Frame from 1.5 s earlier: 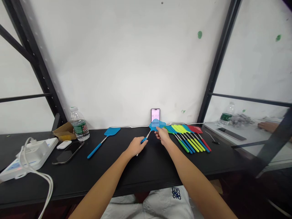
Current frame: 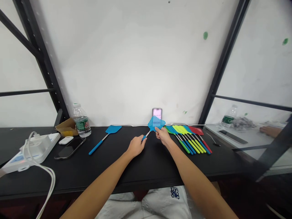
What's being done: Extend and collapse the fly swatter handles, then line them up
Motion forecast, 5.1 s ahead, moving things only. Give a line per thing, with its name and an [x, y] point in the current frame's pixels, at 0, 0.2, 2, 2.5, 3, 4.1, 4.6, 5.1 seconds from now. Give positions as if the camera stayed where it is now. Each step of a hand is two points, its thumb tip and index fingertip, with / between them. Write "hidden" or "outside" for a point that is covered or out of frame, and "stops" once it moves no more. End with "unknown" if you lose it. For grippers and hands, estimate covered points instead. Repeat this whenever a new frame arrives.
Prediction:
blue fly swatter: [149, 133] [149, 133] [162, 128] [155, 129] [156, 129] [142, 127] [142, 127] [151, 128]

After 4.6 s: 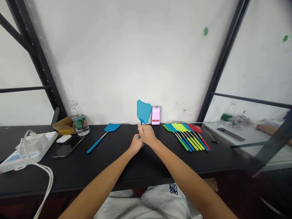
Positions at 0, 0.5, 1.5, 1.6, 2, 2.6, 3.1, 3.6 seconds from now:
blue fly swatter: [141, 125] [150, 126] [149, 129] [149, 129] [151, 127] [152, 127] [144, 131] [146, 130]
right hand: [139, 125]/[142, 133] [147, 123]/[149, 132] unknown

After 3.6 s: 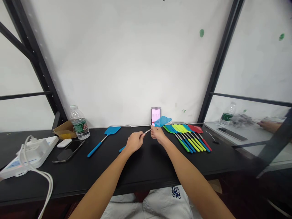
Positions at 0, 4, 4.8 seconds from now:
blue fly swatter: [146, 132] [142, 136] [154, 128]
right hand: [150, 127]/[154, 132] [150, 129]/[149, 135] [157, 123]/[155, 131]

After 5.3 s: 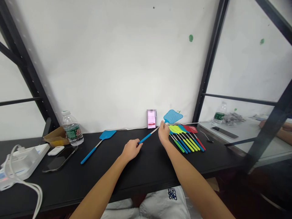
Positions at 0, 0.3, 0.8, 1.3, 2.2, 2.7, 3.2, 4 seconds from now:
blue fly swatter: [157, 128] [156, 126] [143, 123] [138, 123] [142, 123] [165, 116] [198, 131] [202, 138]
left hand: [142, 144]/[139, 148] [144, 148]/[140, 151] [148, 152]/[142, 153] [143, 150]/[143, 149] [143, 150]/[142, 151] [145, 147]/[142, 151] stops
right hand: [163, 121]/[160, 128] [155, 124]/[152, 130] [142, 133]/[144, 138] [138, 137]/[141, 142] [139, 136]/[141, 141] [167, 127]/[169, 132] [201, 139]/[205, 142] [205, 143]/[207, 146]

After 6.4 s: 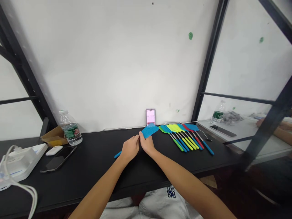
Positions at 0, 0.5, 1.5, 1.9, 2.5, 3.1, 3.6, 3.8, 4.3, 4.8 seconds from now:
left hand: [138, 139]/[140, 141] [135, 138]/[134, 143] [137, 141]/[137, 145] stops
right hand: [141, 132]/[142, 140] [145, 130]/[145, 133] [152, 134]/[151, 130] [153, 132]/[151, 131] [150, 130]/[151, 132] [153, 134]/[151, 132] [152, 127]/[152, 131] [151, 130]/[151, 131] [152, 134]/[150, 131] [153, 126]/[152, 131]

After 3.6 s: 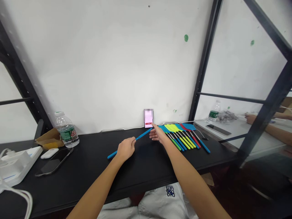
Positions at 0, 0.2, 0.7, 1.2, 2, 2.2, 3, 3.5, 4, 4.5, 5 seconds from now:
blue fly swatter: [132, 142] [132, 141] [132, 144] [132, 143] [137, 138] [140, 135] [143, 136] [150, 137] [150, 137] [151, 137] [155, 136]
left hand: [134, 141]/[134, 145] [134, 141]/[134, 145] [135, 143]/[135, 147] [134, 141]/[134, 145] [136, 140]/[137, 142] [136, 141]/[136, 144] [140, 142]/[139, 145] [148, 141]/[147, 149] [151, 140]/[146, 148] [151, 140]/[145, 148] [151, 144]/[144, 150]
right hand: [151, 127]/[150, 131] [149, 131]/[149, 132] [151, 134]/[149, 132] [151, 126]/[151, 132] [138, 132]/[141, 139] [142, 129]/[144, 137] [147, 126]/[145, 133] [155, 124]/[154, 131] [156, 122]/[155, 130] [156, 121]/[155, 129] [164, 121]/[164, 127]

